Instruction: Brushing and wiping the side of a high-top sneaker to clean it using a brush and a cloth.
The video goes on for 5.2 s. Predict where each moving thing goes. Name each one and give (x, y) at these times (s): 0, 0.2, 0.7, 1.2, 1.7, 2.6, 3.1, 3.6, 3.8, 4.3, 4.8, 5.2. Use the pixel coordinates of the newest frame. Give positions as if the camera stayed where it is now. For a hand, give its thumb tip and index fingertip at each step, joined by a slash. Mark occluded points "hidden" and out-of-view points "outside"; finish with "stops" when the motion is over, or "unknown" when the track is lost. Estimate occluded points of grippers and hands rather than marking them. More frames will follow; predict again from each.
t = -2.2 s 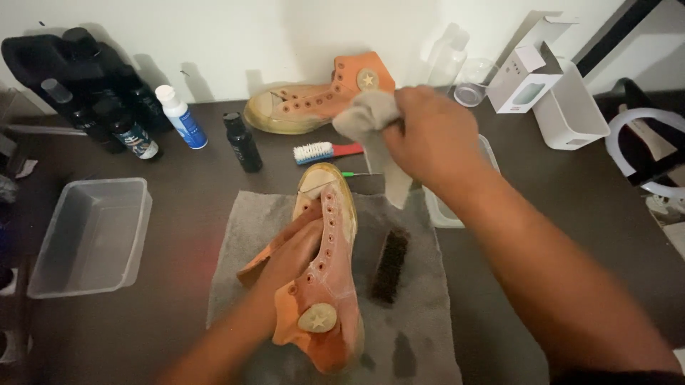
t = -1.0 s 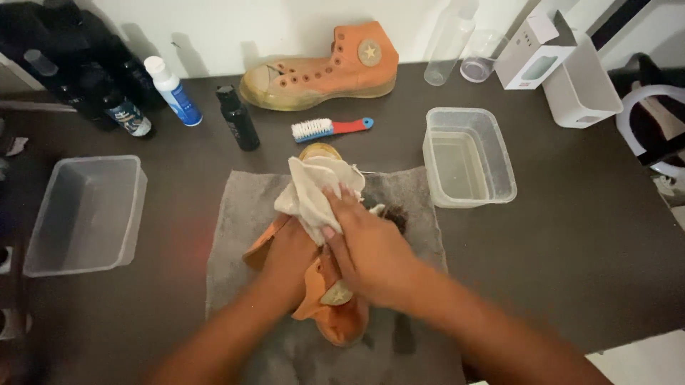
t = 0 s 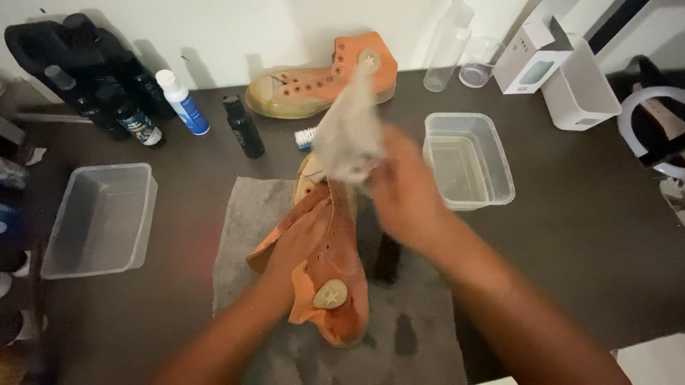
orange high-top sneaker: (334, 251) (334, 256) (322, 199) (330, 219) (333, 254) (327, 244) (322, 248) (317, 249) (316, 250) (319, 248) (333, 250) (339, 253)
beige cloth: (349, 137) (326, 175) (337, 228) (324, 268) (330, 166) (340, 307) (387, 321) (398, 310) (398, 310) (398, 310) (391, 301) (442, 223)
green-handled pick tool: (355, 165) (355, 165) (355, 165) (355, 165) (355, 165) (355, 165) (355, 165) (342, 159) (339, 157) (365, 141) stops
left hand: (324, 218)/(331, 203) (331, 222)/(335, 210) (342, 226)/(338, 200) (403, 227)/(407, 204) (325, 220)/(332, 207) (336, 244)/(337, 224) (329, 225)/(328, 200) (328, 227)/(323, 204) (325, 221)/(320, 198) (317, 222)/(321, 195) (315, 234)/(340, 217) (348, 269)/(355, 243)
right hand: (372, 170)/(362, 141) (342, 209)/(327, 176) (341, 279)/(333, 241) (372, 267)/(362, 244) (342, 196)/(325, 168) (382, 340)/(355, 316) (394, 282)/(383, 259) (346, 172)/(350, 170) (353, 159)/(355, 158) (367, 246)/(382, 219) (404, 338)/(392, 308) (475, 222)/(484, 190)

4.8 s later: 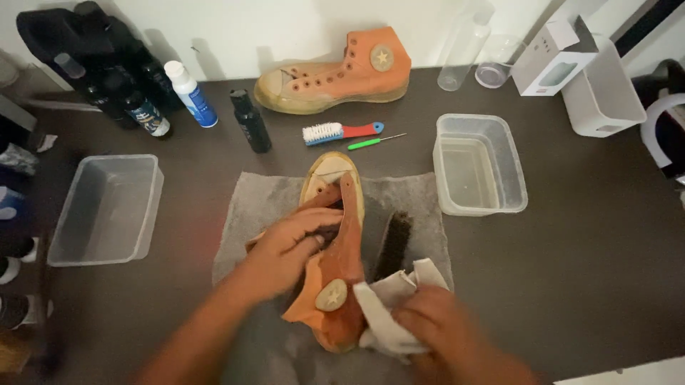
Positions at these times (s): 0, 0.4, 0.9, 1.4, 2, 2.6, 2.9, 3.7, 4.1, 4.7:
beige cloth: (394, 308) (451, 230) (390, 164) (339, 186) (341, 254) (355, 166) (339, 221) (348, 304) (361, 198) (349, 291)
left hand: (319, 236)/(345, 219) (350, 276)/(359, 247) (317, 271)/(331, 194) (310, 192)/(334, 192) (311, 197)/(336, 177) (332, 196)/(336, 176) (326, 194)/(335, 177) (327, 198)/(327, 172) (323, 194)/(334, 175) (317, 192)/(327, 171)
right hand: (405, 347)/(394, 315) (486, 232)/(497, 199) (415, 156)/(436, 119) (342, 195)/(356, 172) (345, 271)/(350, 248) (357, 185)/(366, 148) (351, 246)/(354, 228) (359, 336)/(361, 316) (362, 218)/(368, 182) (357, 321)/(364, 303)

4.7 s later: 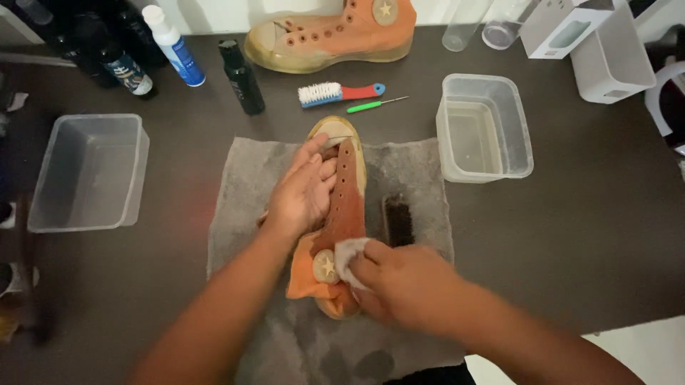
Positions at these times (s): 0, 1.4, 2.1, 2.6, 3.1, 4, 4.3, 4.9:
beige cloth: (351, 260) (356, 261) (357, 260) (339, 140) (365, 183) (393, 134) stops
dark-bristled wooden shoe brush: (397, 222) (397, 222) (397, 222) (397, 222) (397, 222) (397, 222) (421, 239) (463, 226)
left hand: (316, 159)/(326, 137) (319, 162)/(328, 136) (318, 160)/(327, 135) (316, 158)/(326, 136) (320, 156)/(328, 140) (336, 161)/(341, 152) (344, 158)/(358, 163) (364, 180)/(366, 165)
right hand: (359, 290)/(367, 272) (360, 291)/(366, 273) (360, 292)/(369, 274) (342, 168)/(344, 142) (368, 185)/(373, 176) (388, 216)/(414, 196) (384, 294)/(424, 243) (428, 255)/(438, 218)

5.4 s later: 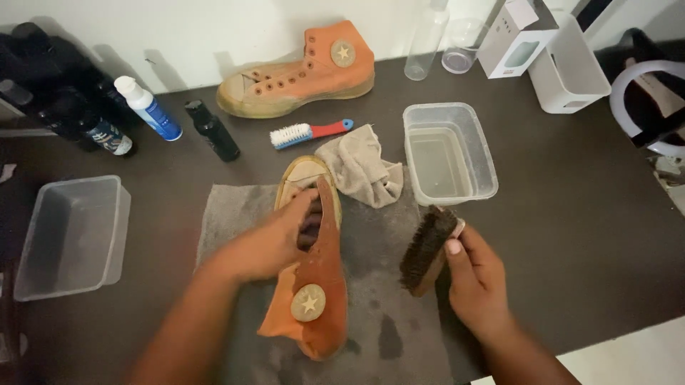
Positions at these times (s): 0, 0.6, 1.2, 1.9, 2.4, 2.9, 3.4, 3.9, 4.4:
dark-bristled wooden shoe brush: (430, 250) (412, 257) (451, 203) (470, 136) (432, 146) (426, 153) (437, 141) (472, 144) (479, 138)
left hand: (334, 261)/(339, 198) (320, 219)/(334, 200) (326, 224)/(335, 209) (312, 215)/(316, 220) (318, 222)/(325, 214) (315, 218)/(325, 209) (317, 222)/(329, 212) (316, 221)/(325, 213) (325, 224)/(331, 219)
right hand: (453, 241)/(441, 238) (423, 249)/(402, 221) (468, 207)/(476, 172) (461, 135)/(478, 110) (428, 151)/(436, 137) (424, 161)/(431, 146) (439, 149)/(447, 123) (473, 165)/(499, 131) (474, 167)/(505, 129)

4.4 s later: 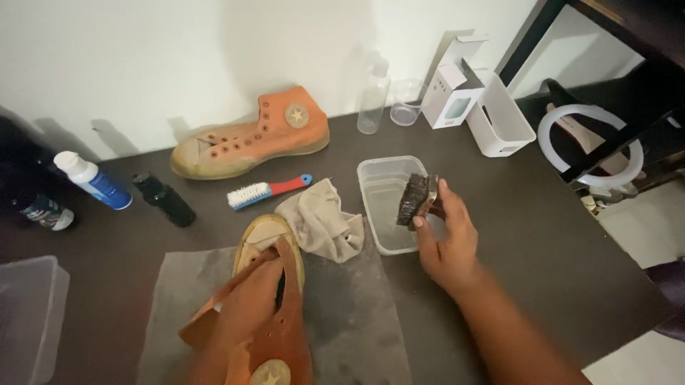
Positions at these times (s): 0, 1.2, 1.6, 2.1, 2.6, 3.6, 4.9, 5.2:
right hand: (422, 220)/(443, 185) (417, 222)/(440, 188) (417, 222)/(437, 188) (417, 223)/(438, 189) (416, 223)/(436, 189) (416, 224)/(436, 191) (417, 222)/(467, 197) (417, 223)/(464, 198)

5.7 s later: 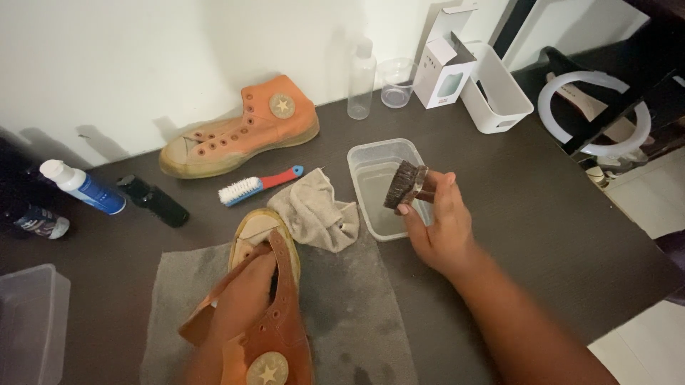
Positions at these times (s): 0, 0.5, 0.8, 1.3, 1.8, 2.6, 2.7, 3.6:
dark-bristled wooden shoe brush: (407, 186) (403, 187) (405, 187) (406, 188) (410, 187) (408, 188) (431, 197) (312, 302)
left hand: (288, 287)/(287, 262) (289, 287)/(287, 267) (286, 285)/(288, 260) (285, 285)/(287, 269) (289, 281)/(290, 277) (281, 279)/(287, 275) (277, 282)/(289, 269) (278, 271)/(281, 269)
right hand: (406, 206)/(448, 177) (406, 206)/(425, 175) (406, 208)/(432, 175) (405, 207)/(436, 173) (411, 210)/(437, 178) (416, 209)/(434, 178) (427, 216)/(457, 191) (336, 322)/(321, 301)

